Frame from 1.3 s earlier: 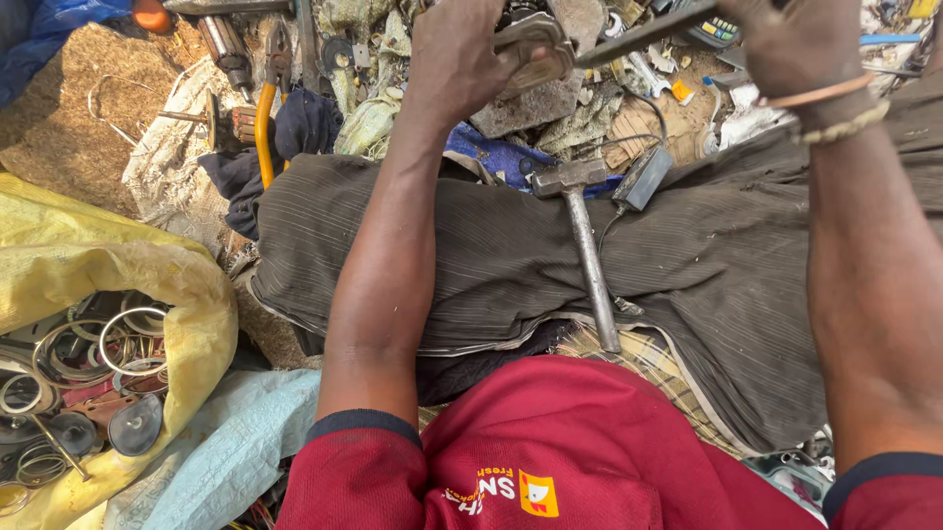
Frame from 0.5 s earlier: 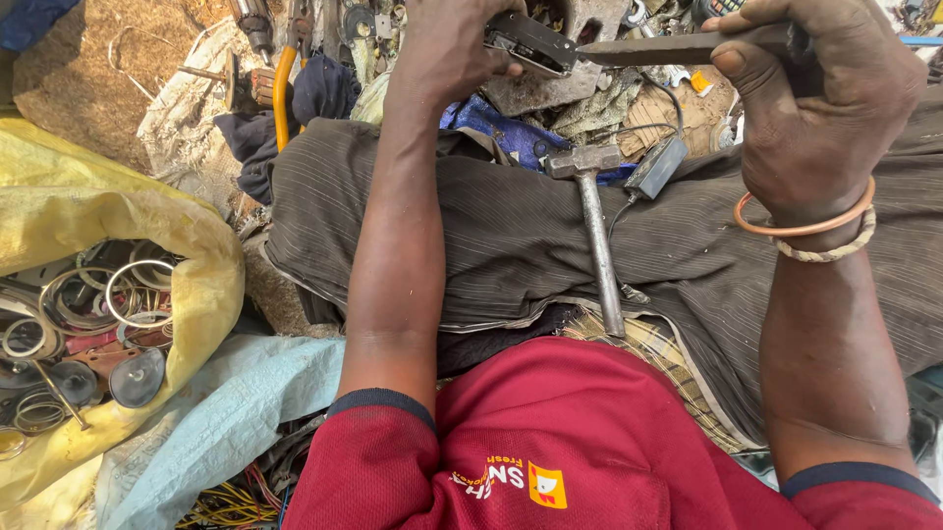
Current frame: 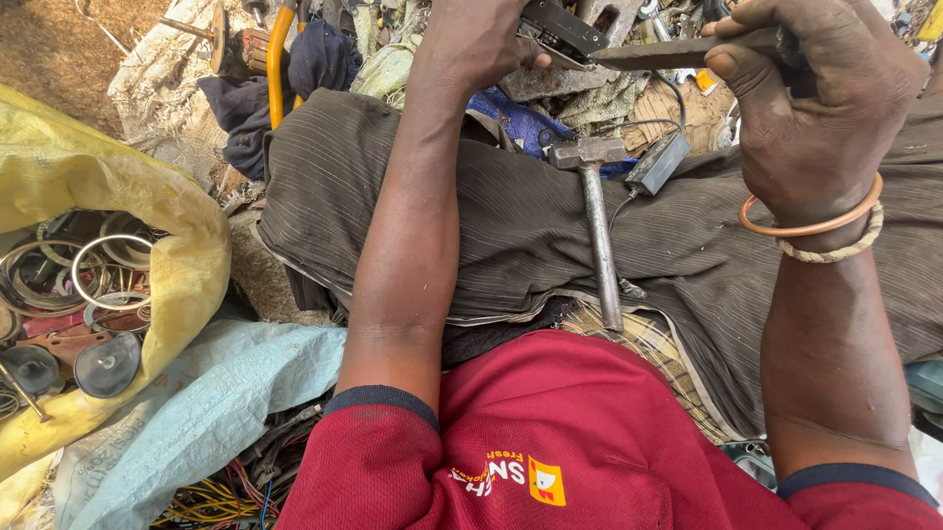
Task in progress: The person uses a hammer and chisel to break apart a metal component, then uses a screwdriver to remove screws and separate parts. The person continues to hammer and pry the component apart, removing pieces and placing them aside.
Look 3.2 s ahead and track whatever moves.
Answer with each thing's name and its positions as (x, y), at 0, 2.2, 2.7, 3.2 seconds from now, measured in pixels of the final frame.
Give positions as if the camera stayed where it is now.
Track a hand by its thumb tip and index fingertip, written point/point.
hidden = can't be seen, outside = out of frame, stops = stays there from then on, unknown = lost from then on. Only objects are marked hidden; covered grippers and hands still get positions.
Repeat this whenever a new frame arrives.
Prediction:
flat steel chisel: (690, 52) hidden hidden (621, 18)
right hand: (727, 60)/(756, 37) (628, 51)/(642, 50) (642, 39)/(646, 46) (578, 210)/(609, 196)

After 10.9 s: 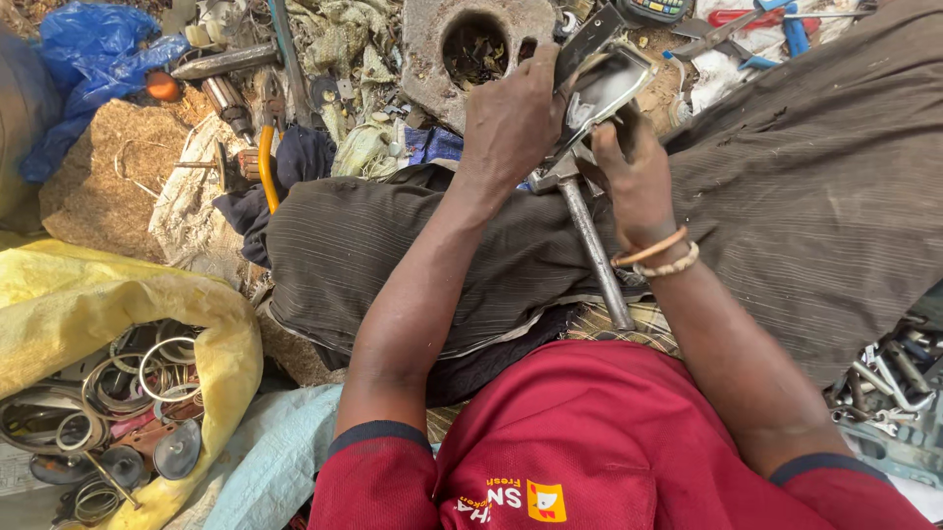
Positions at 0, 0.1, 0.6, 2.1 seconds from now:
shiny hard drive cover: (604, 96) (623, 99) (620, 113) (69, 431)
left hand: (564, 77)/(549, 49) (580, 93)/(568, 55) (546, 63)/(529, 52) unknown
right hand: (590, 146)/(606, 111) (587, 130)/(602, 93) (616, 156)/(626, 99) (607, 101)/(603, 93)

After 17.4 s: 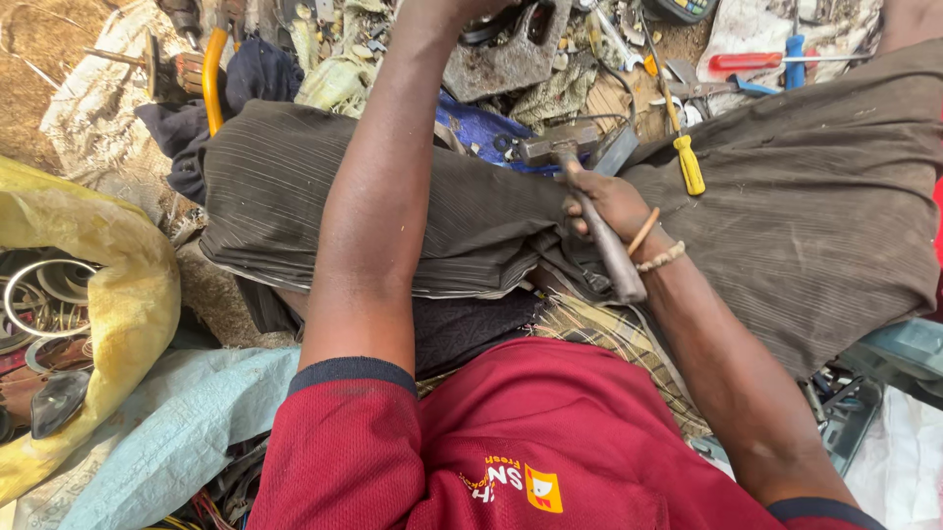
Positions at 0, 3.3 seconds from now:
right hand: (566, 166)/(551, 176) (857, 33)/(856, 46)

